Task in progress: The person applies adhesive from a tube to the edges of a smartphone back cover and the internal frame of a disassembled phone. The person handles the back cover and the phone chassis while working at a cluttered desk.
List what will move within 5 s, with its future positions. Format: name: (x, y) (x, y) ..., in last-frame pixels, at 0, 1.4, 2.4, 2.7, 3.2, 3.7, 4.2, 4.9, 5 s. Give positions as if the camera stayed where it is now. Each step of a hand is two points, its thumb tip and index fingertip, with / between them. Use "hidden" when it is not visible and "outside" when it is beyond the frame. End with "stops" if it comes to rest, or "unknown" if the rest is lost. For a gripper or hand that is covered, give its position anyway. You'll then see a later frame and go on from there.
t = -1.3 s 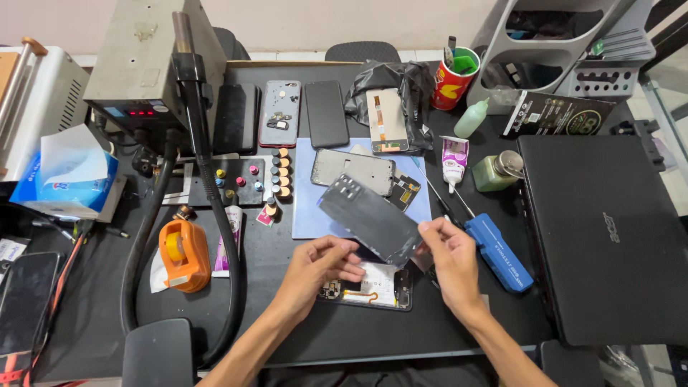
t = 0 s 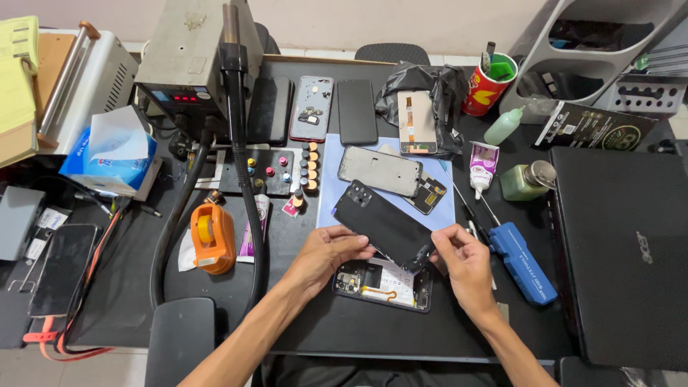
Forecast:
black phone back cover: (385, 226) (406, 223) (407, 233) (393, 248) (384, 228) (384, 222) (380, 214) stops
white and purple adhesive tube: (483, 169) (483, 169) (483, 169) (483, 169) (472, 159) (441, 176) (372, 211) (381, 216) (379, 218)
left hand: (363, 239)/(365, 241) (359, 226)/(361, 220) (370, 200)/(363, 216) (362, 231)/(364, 237) (349, 216)/(350, 205) (367, 231)/(361, 206) (359, 224)/(360, 211) (377, 240)/(377, 215) (378, 236)/(378, 224)
right hand: (436, 237)/(431, 245) (453, 229)/(450, 239) (451, 218)/(451, 229) (441, 231)/(442, 232) (461, 156)/(463, 147) (453, 184)/(453, 164) (399, 225)/(398, 203) (394, 228)/(404, 218) (391, 230)/(400, 222)

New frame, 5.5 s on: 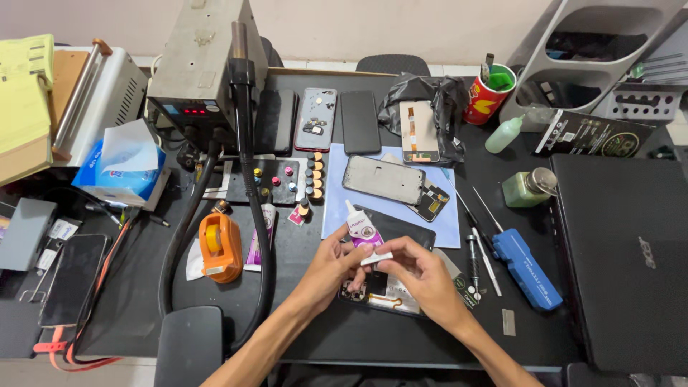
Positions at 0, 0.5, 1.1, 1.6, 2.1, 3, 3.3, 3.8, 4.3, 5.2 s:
white and purple adhesive tube: (364, 232) (381, 243) (373, 242) (377, 243) (376, 245) (375, 246) (376, 248) (370, 239) (282, 193) (292, 202)
small black screw clamp with tan pad: (303, 207) (303, 207) (303, 207) (303, 207) (303, 207) (303, 207) (303, 207) (303, 207) (313, 219) (333, 240)
left hand: (370, 247)/(372, 234) (386, 261)/(389, 248) (373, 252)/(376, 235) (382, 268)/(385, 232) (383, 265)/(384, 235) (383, 270)/(386, 245) (383, 274)/(382, 239) (373, 260)/(377, 235) (305, 199)/(294, 186) (320, 202)/(309, 197)
right hand: (384, 267)/(378, 254) (391, 257)/(405, 243) (385, 266)/(385, 236) (394, 268)/(388, 253) (395, 269)/(391, 248) (392, 266)/(392, 256) (392, 268)/(392, 259) (403, 338)/(381, 311) outside (333, 249)/(336, 243)

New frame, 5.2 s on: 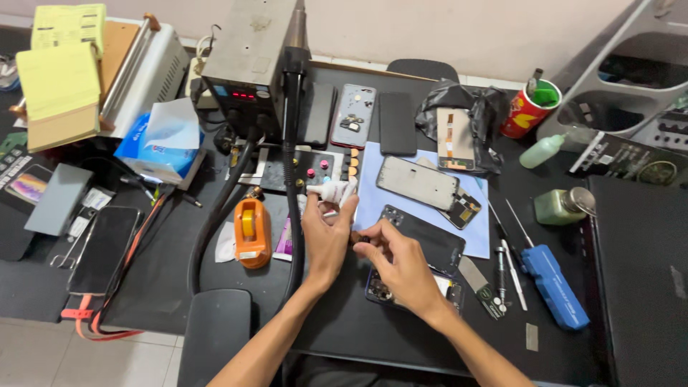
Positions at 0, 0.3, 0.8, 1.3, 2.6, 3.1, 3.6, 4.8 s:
right hand: (361, 246)/(364, 241) (358, 250)/(358, 248) (359, 247)/(367, 245) (360, 265)/(380, 242) (360, 258)/(368, 242) (362, 261)/(373, 245) (360, 262)/(374, 244) (364, 258)/(374, 251)

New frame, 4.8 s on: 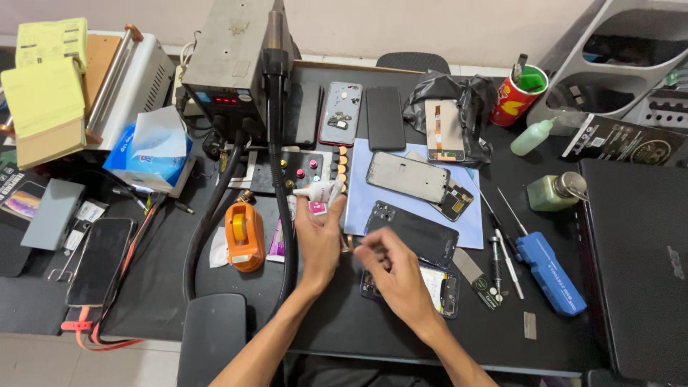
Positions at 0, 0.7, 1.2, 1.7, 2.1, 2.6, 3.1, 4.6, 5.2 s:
white and purple adhesive tube: (319, 191) (349, 204) (377, 228) (373, 227) (378, 230) (387, 235) (393, 237) (382, 233) (376, 237)
small black screw clamp with tan pad: (347, 244) (368, 249) (402, 240) (399, 241) stops
left hand: (340, 196)/(330, 187) (364, 214)/(360, 209) (386, 243)/(387, 231) (384, 243)/(382, 230) (388, 245)/(380, 230) (392, 250)/(383, 236) (393, 252)/(390, 237) (392, 244)/(395, 234) (391, 242)/(388, 231)
right hand: (358, 256)/(368, 248) (374, 262)/(381, 250) (404, 252)/(415, 239) (404, 254)/(412, 238) (404, 257)/(409, 242) (405, 258)/(410, 245) (408, 256)/(411, 245) (403, 258)/(404, 242) (397, 257)/(413, 254)

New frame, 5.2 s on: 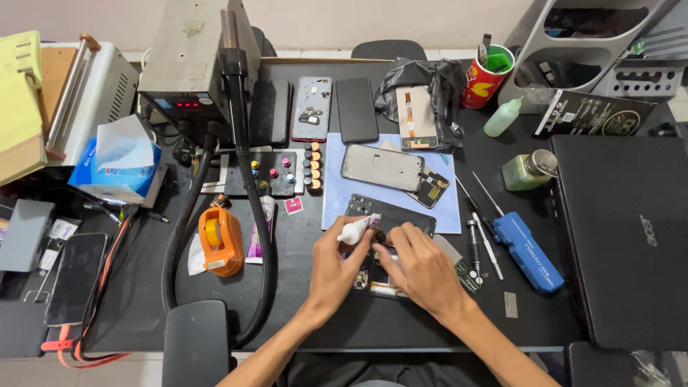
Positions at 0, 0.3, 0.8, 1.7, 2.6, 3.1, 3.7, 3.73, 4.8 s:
white and purple adhesive tube: (357, 230) (364, 243) (364, 252) (359, 253) (368, 255) (368, 247) stops
left hand: (372, 234)/(369, 223) (377, 242)/(369, 224) (376, 250)/(368, 229) (373, 248)/(364, 229) (379, 252)/(371, 232) (375, 248)/(367, 227) stops
right hand: (379, 248)/(394, 243) (383, 247)/(396, 247) (389, 244)/(396, 251) (391, 235)/(387, 258) (391, 236)/(396, 260) (391, 240)/(391, 257) (391, 245)/(399, 250) stops

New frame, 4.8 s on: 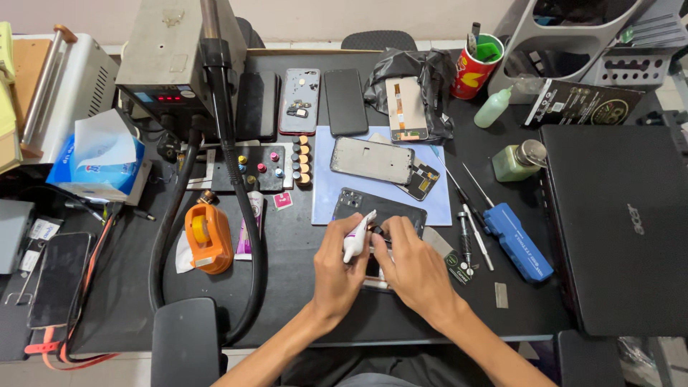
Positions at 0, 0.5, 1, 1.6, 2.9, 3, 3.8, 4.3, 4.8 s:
right hand: (380, 242)/(392, 240) (385, 231)/(382, 249) (384, 236)/(385, 248) (385, 228)/(383, 249) (379, 242)/(388, 241) (385, 235)/(387, 245) (386, 235)/(392, 252) (382, 238)/(392, 244) (385, 232)/(387, 240)

